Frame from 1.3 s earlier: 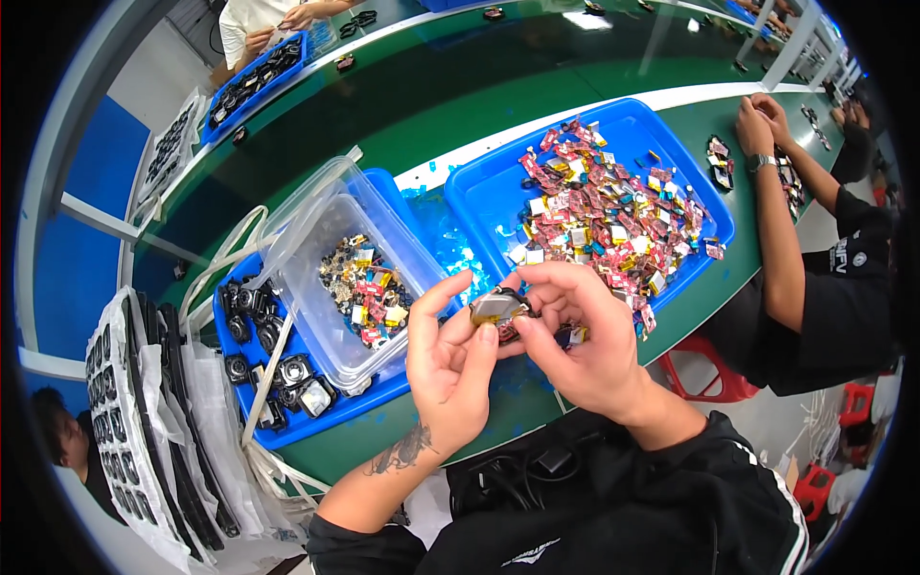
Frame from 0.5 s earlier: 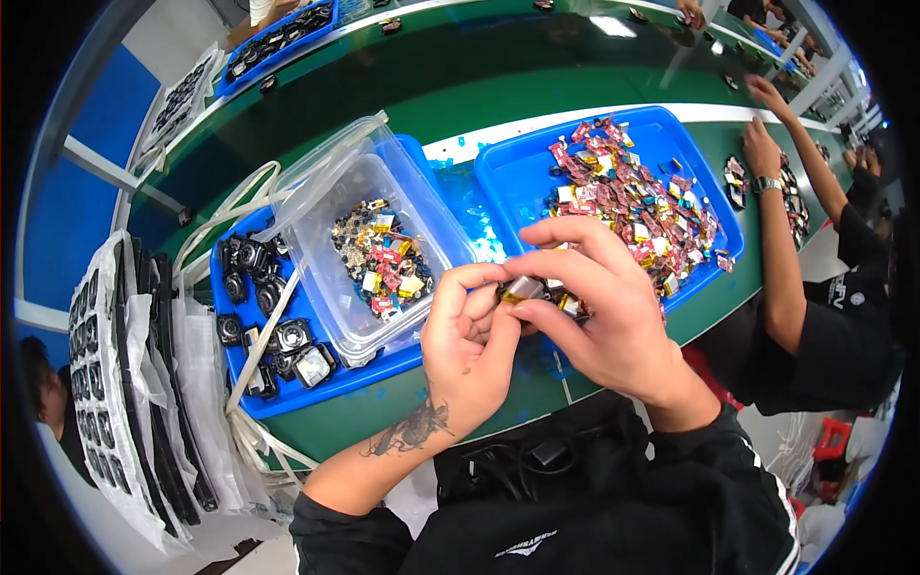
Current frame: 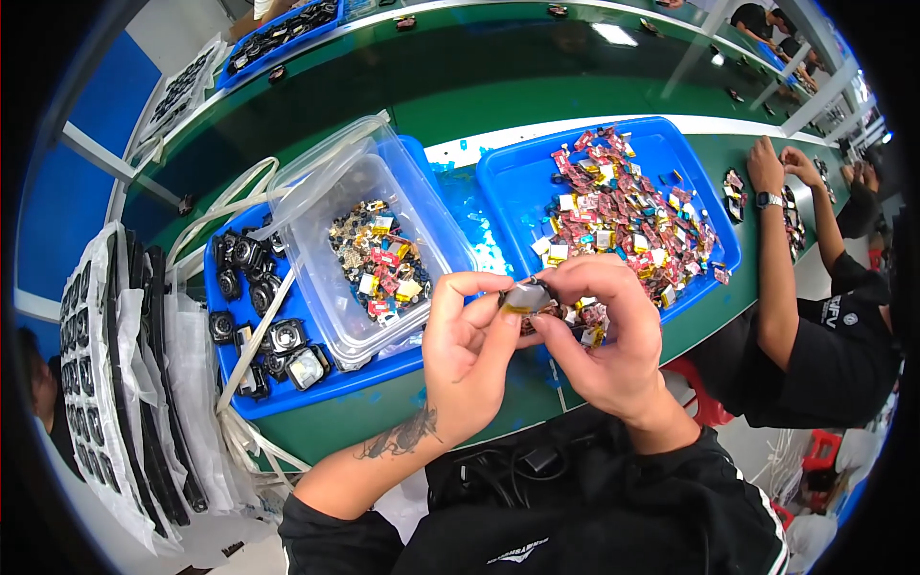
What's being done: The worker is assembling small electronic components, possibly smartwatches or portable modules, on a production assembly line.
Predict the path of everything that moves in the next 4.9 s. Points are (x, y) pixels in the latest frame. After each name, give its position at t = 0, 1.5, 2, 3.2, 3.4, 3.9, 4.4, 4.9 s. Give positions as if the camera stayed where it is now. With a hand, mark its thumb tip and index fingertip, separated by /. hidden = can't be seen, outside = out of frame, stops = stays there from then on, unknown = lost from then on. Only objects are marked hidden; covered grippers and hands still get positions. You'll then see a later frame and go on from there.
black watch case with board and battery: (526, 298) (651, 69) stops
clear plastic box of parts: (371, 252) (371, 252) (360, 235) hidden hidden hidden hidden hidden
white packing strap: (256, 338) (256, 338) (256, 338) (286, 323) (307, 307) stops
handful of black watch cases: (246, 254) (246, 254) (246, 254) (246, 254) (242, 259) (363, 270) (390, 195) (390, 195)
black smartwatch case: hidden hidden hidden (438, 326) (438, 326) (438, 326) (442, 336) (515, 305)
left hand: (512, 311)/(497, 281) (583, 395)/(621, 413) (597, 412)/(635, 413) (588, 403)/(616, 386) (591, 404)/(613, 389) (580, 389)/(595, 377) (573, 418)/(575, 409) (506, 371)/(519, 304)
right hand: (547, 320)/(556, 282) (402, 153)/(427, 127) (444, 200)/(431, 196) (251, 256)/(261, 232) (245, 268)/(227, 246) (313, 263)/(340, 251) (469, 339)/(458, 307) (554, 336)/(540, 315)

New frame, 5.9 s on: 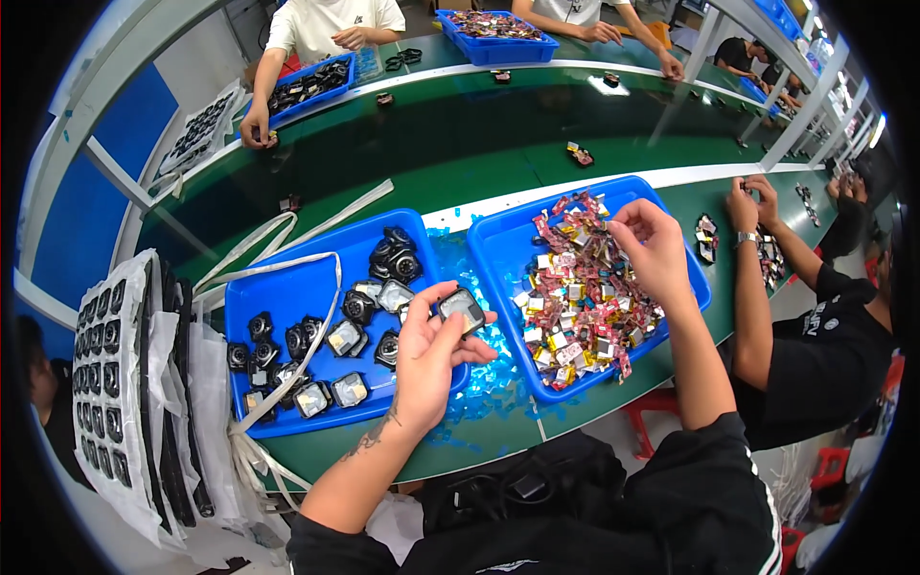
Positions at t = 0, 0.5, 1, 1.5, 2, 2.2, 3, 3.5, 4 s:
black smartwatch case: (461, 312) (479, 334) (485, 337) (490, 323) (443, 310) (465, 316) (480, 332) (524, 299) (513, 329)
pink circuit board with battery: hidden hidden (628, 253) (541, 351) (481, 316) (496, 320) (492, 351) (528, 336) (510, 367)
left hand: (459, 312)/(466, 293) (480, 339)/(481, 298) (476, 330)/(485, 308) (516, 362)/(519, 344) (479, 325)/(486, 323) (490, 337)/(501, 337) (474, 339)/(478, 318) (439, 326)/(437, 256) (505, 364)/(505, 312)
right hand: (607, 228)/(614, 229) (623, 238)/(629, 241) (618, 246)/(621, 239) (526, 328)/(535, 327) (512, 337)/(499, 317) (503, 323)/(490, 303) (502, 360)/(499, 348) (538, 314)/(528, 305) (526, 340)/(521, 329)

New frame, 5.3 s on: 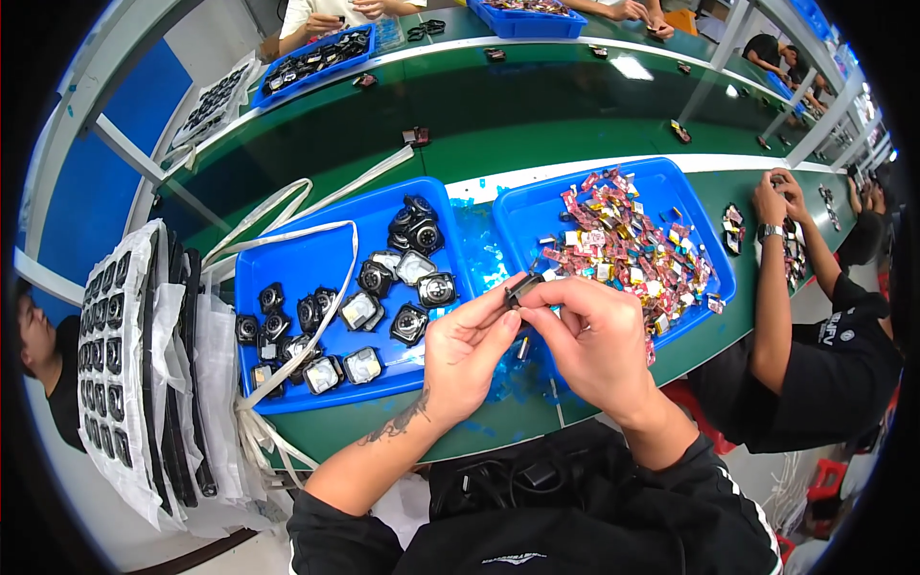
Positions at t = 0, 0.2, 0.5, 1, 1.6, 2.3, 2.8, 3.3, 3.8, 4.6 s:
black smartwatch case: (522, 289) (523, 290) (531, 293) (533, 299) (511, 308) (515, 290) (508, 302) (484, 145) (527, 140) (527, 140)
pink circuit board with battery: (525, 333) (526, 333) (533, 332) (536, 336) (527, 335) (523, 319) (506, 329) (469, 154) (513, 143) (513, 143)
black smartwatch case: (437, 290) (437, 290) (437, 290) (437, 290) (437, 290) (437, 290) (437, 290) (437, 290) (437, 290) (472, 295)
left hand: (512, 317)/(514, 278) (512, 318)/(515, 279) (517, 324)/(519, 283) (512, 320)/(517, 275) (523, 334)/(535, 309) (522, 329)/(530, 279) (522, 322)/(513, 262) (559, 365)/(582, 359) (567, 386)/(603, 401) (474, 281)/(478, 271)
right hand: (535, 311)/(538, 301) (535, 313)/(537, 301) (534, 311)/(537, 304) (543, 312)/(572, 291) (557, 333)/(563, 317) (542, 311)/(574, 297) (532, 318)/(549, 275) (503, 155)/(506, 130) (457, 252)/(446, 225) (563, 252)/(556, 239)

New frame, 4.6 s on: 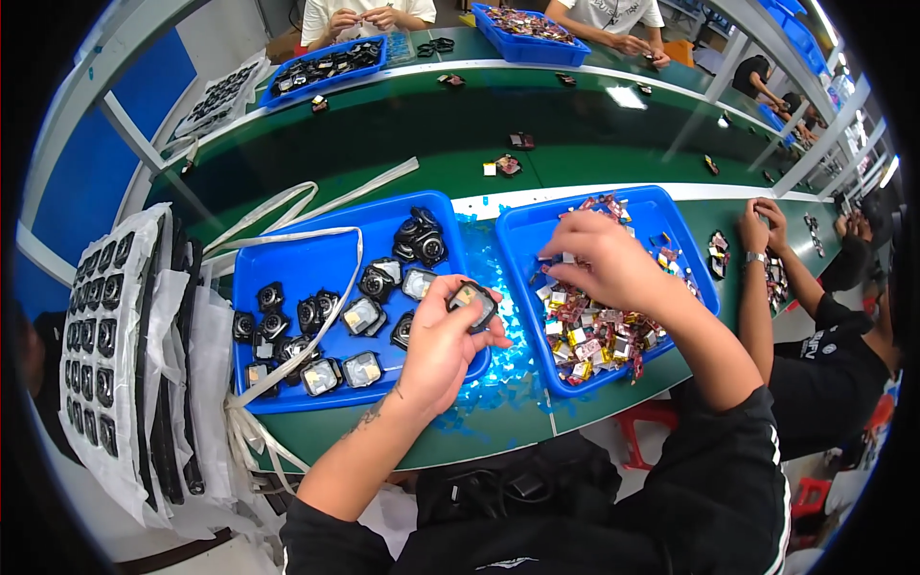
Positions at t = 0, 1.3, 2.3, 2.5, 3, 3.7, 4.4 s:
black smartwatch case: (471, 306) (490, 315) (492, 284) (497, 284) (500, 286) (496, 280) (509, 304)
pink circuit board with battery: (548, 267) (544, 327) (505, 324) (505, 327) (513, 330) (513, 318) (534, 334)
left hand: (476, 292)/(479, 283) (522, 337)/(521, 323) (496, 315)/(484, 252) (500, 314)/(496, 262) (502, 319)/(502, 267) (497, 307)/(486, 255) (513, 336)/(522, 310)
right hand: (559, 269)/(553, 257) (527, 310)/(530, 326) (510, 302)/(504, 286) (513, 301)/(511, 289) (513, 302)/(519, 297) (515, 326)/(529, 295) (549, 321)/(550, 313)

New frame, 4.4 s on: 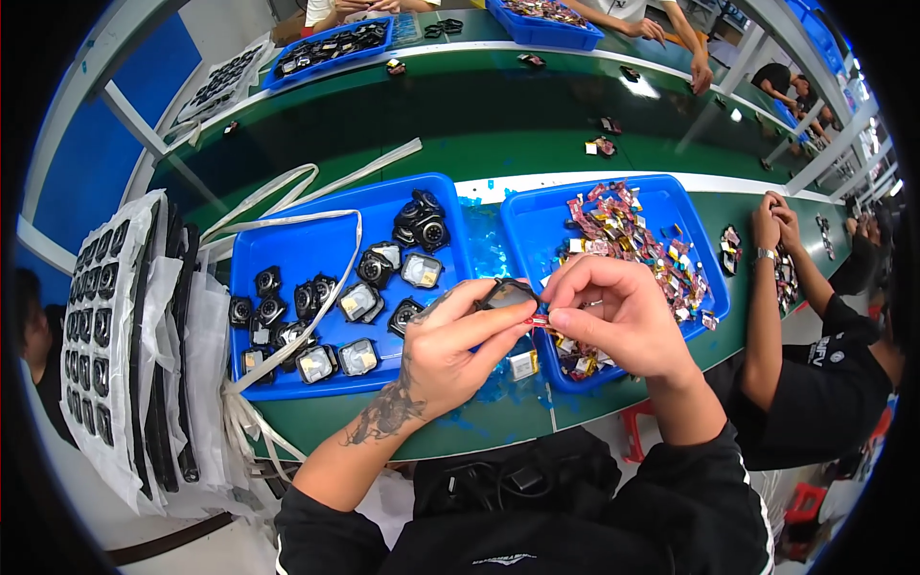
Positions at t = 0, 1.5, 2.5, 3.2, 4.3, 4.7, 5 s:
black smartwatch case: (510, 296) (493, 263) (571, 140) stops
pink circuit board with battery: (535, 331) (490, 283) (559, 140) stops
black smartwatch case: (421, 270) (421, 270) hidden (460, 288) (478, 287) (470, 287) (422, 259)
pink circuit board with battery: hidden hidden hidden hidden (527, 308) (526, 310) (481, 275)
left hand: (514, 329)/(525, 302) (517, 310)/(467, 239) (468, 342)/(465, 323) (469, 280)/(468, 270) (526, 327)/(521, 304) (517, 325)/(514, 309) (481, 280)/(478, 271)
right hand: (553, 315)/(554, 306) (524, 251)/(524, 217) (424, 287)/(415, 265) (566, 222)/(573, 206) (539, 301)/(532, 293) (521, 292)/(524, 298) (529, 286)/(535, 271)

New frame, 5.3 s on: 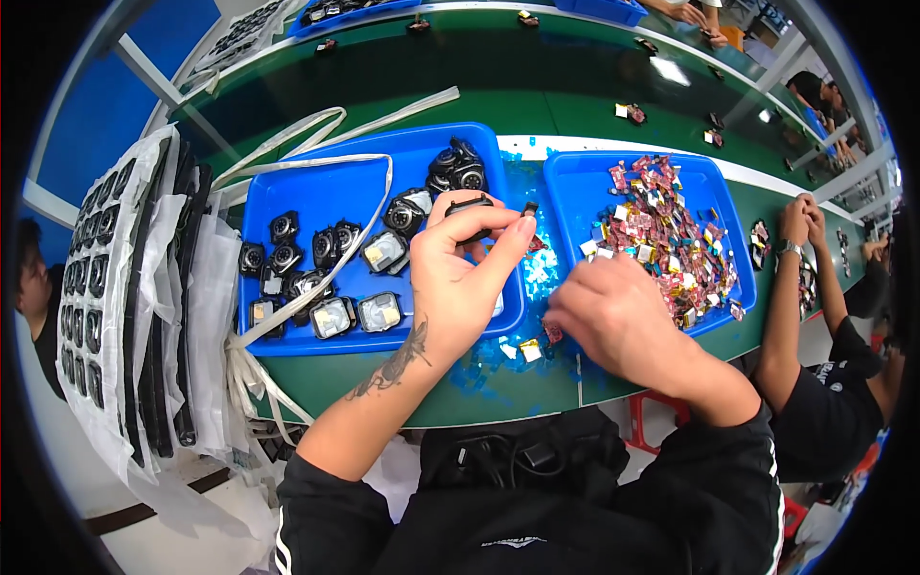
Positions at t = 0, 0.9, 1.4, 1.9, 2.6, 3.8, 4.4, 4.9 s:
black smartwatch case: (469, 210) (522, 239) (531, 231) (579, 240) (590, 249) (597, 259) (571, 253) (574, 108)
pink circuit board with battery: (532, 227) (585, 265) (566, 272) (586, 281) (597, 283) (592, 248) (593, 254) (565, 98)
left hand: (525, 229)/(521, 223) (547, 261)/(555, 255) (521, 235)/(537, 211) (552, 273)/(559, 220) (551, 279)/(560, 230) (570, 290)/(579, 249) (559, 277)/(540, 204) (580, 331)/(618, 320)
right hand: (565, 320)/(567, 304) (572, 259)/(572, 241) (562, 269)/(555, 247) (578, 266)/(582, 257) (576, 266)/(605, 265) (589, 284)/(609, 253) (570, 277)/(586, 222) (564, 119)/(578, 105)

